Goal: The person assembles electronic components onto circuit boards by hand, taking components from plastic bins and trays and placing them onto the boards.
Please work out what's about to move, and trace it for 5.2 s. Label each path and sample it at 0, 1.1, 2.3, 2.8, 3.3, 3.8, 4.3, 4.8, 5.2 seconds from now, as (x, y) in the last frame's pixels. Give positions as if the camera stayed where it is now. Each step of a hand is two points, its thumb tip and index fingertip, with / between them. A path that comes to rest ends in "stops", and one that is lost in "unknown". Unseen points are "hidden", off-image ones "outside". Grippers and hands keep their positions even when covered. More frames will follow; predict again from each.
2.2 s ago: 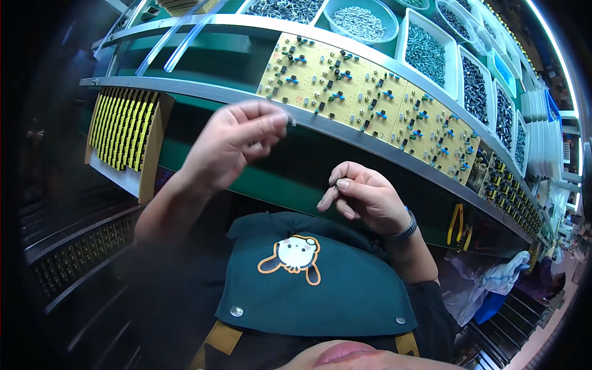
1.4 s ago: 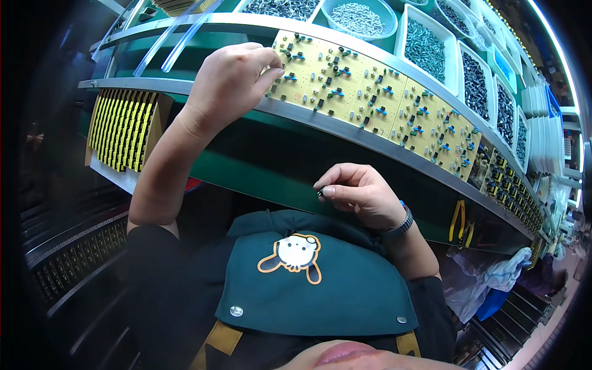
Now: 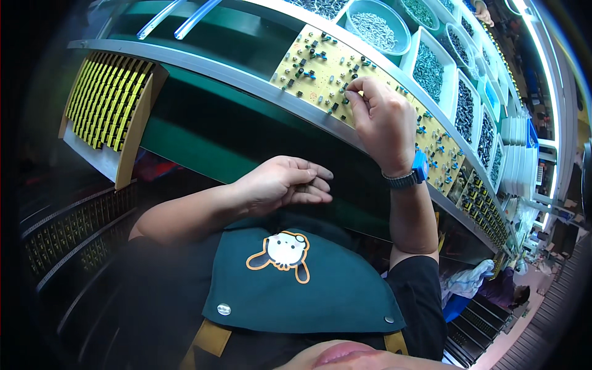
left hand: (315, 167)/(327, 174) (324, 163)/(331, 162) (388, 77)/(382, 73) (379, 78)/(371, 75) (410, 125)/(402, 134) (374, 202)/(376, 209) (375, 195)/(382, 195) (360, 191)/(360, 192) (357, 197)/(357, 198)
right hand: (353, 96)/(354, 93) (367, 113)/(360, 104) (353, 195)/(338, 192) (347, 198)/(332, 195) (367, 197)/(356, 189) (405, 192)/(403, 186) (445, 125)/(443, 124) (433, 108)/(432, 108) (427, 108)/(427, 112)

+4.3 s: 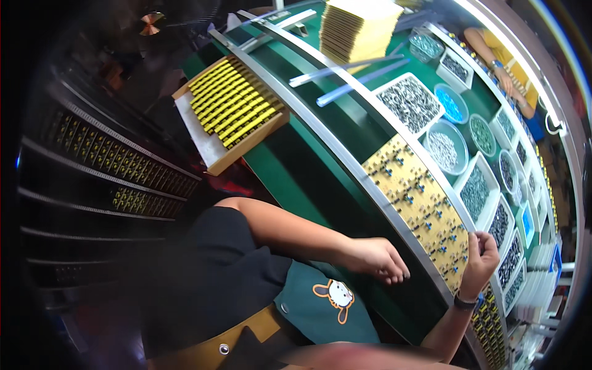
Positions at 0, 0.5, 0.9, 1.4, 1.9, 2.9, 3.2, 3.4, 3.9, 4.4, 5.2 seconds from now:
left hand: (400, 279)/(405, 282) (391, 268)/(390, 270) (387, 272)/(386, 274) (385, 272)/(387, 272) (432, 202)/(434, 202) (433, 199)/(430, 198) (435, 216)/(434, 211) (396, 275)/(392, 284) (382, 268)/(380, 274) (383, 266)/(380, 270) (385, 264)/(385, 262)
right hand: (473, 236)/(472, 235) (468, 221)/(467, 222) (464, 221)/(463, 224) (465, 217)/(464, 223) (378, 272)/(372, 266) (398, 280)/(394, 277) (425, 263)/(424, 260) (458, 237)/(457, 237) (452, 234)/(452, 234) (453, 233)/(452, 234) (460, 246)/(456, 241)

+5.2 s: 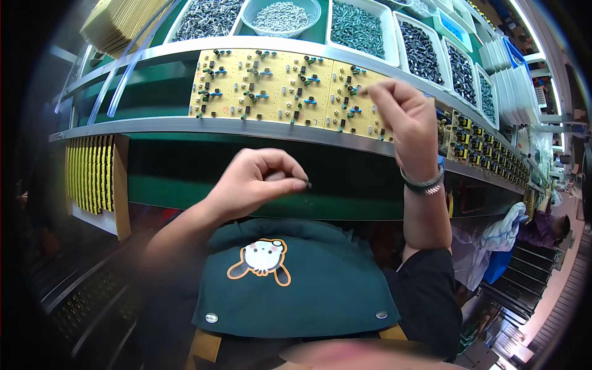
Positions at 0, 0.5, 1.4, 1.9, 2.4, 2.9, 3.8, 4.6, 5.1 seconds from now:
left hand: (299, 181)/(299, 178) (288, 100)/(288, 98) (307, 158)/(320, 160) (308, 189)/(319, 191) (301, 194)/(312, 192) (304, 177)/(308, 175) (381, 69)/(374, 67) (379, 71)/(370, 68) (406, 82)/(392, 91)
right hand: (373, 96)/(365, 94) (309, 196)/(296, 196) (334, 187)/(325, 183) (360, 111)/(358, 109) (357, 108)/(354, 105) (371, 134)/(358, 130) (356, 189)/(342, 186) (358, 186)/(343, 183) (363, 195)/(359, 191)

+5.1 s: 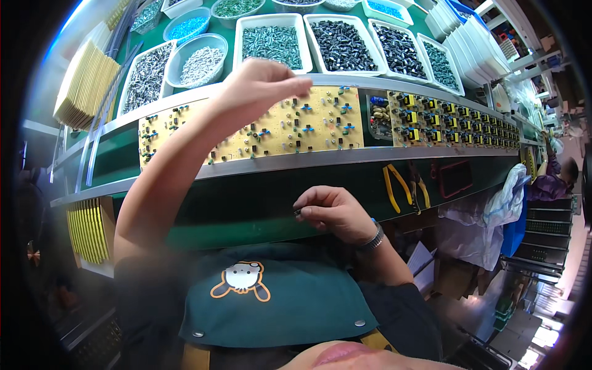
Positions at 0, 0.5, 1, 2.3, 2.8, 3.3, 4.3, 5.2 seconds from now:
left hand: (305, 85)/(296, 100) (282, 206)/(295, 209) (265, 212)/(281, 208) (291, 105)/(291, 101) (293, 104)/(289, 103) (287, 137)/(299, 145) (274, 215)/(286, 209) (280, 213)/(284, 218)
right hand: (304, 209)/(300, 206) (348, 83)/(350, 87) (343, 82)/(344, 86) (292, 204)/(281, 202) (297, 208)/(284, 206) (317, 196)/(310, 193) (354, 105)/(356, 105) (354, 114)/(353, 113)

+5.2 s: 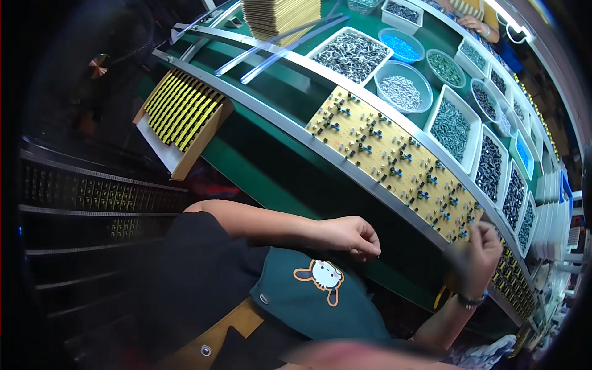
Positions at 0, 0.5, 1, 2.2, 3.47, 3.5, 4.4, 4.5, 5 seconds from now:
left hand: (375, 251)/(372, 256) (388, 265)/(389, 261) (428, 204)/(434, 200) (439, 206)/(439, 203) (394, 259)/(396, 258) (393, 261)/(395, 260) (297, 207)/(301, 204) (303, 205)/(307, 203) (303, 209)/(307, 206)
right hand: (472, 229)/(471, 227) (408, 263)/(405, 252) (406, 260)/(397, 251) (466, 241)/(466, 237) (396, 229)/(379, 233) (392, 228)/(375, 230) (471, 101)/(469, 113) (490, 83)/(483, 88) (489, 152)/(493, 149)

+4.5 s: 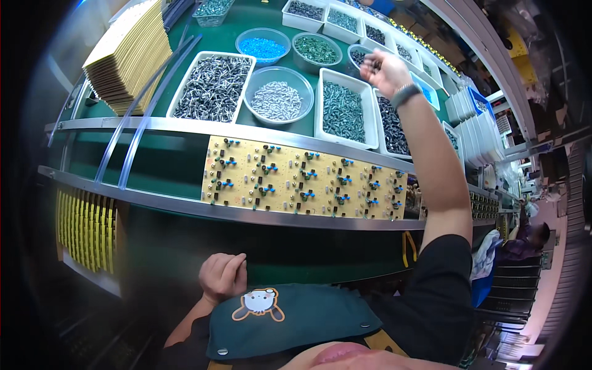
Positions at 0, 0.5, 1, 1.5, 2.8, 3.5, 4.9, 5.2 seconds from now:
white tray of black capacitors: (392, 126) (392, 126) (391, 118) (403, 104) (279, 264) stops
black cylindrical capacitor: hidden hidden hidden hidden hidden hidden (226, 208) (212, 173)
left hand: (239, 262)/(241, 260) (241, 264)/(243, 260) (242, 258)/(244, 255) (242, 257)/(244, 255) (240, 265)/(237, 251) (274, 264)/(278, 259) (221, 217)/(223, 200) (209, 181)/(210, 169)
right hand: (365, 46)/(358, 53) (385, 110)/(388, 105) (376, 125)/(384, 128) (401, 108)/(407, 116) (289, 266)/(280, 257) (301, 213)/(289, 205) (255, 137)/(259, 137) (255, 133)/(259, 133)

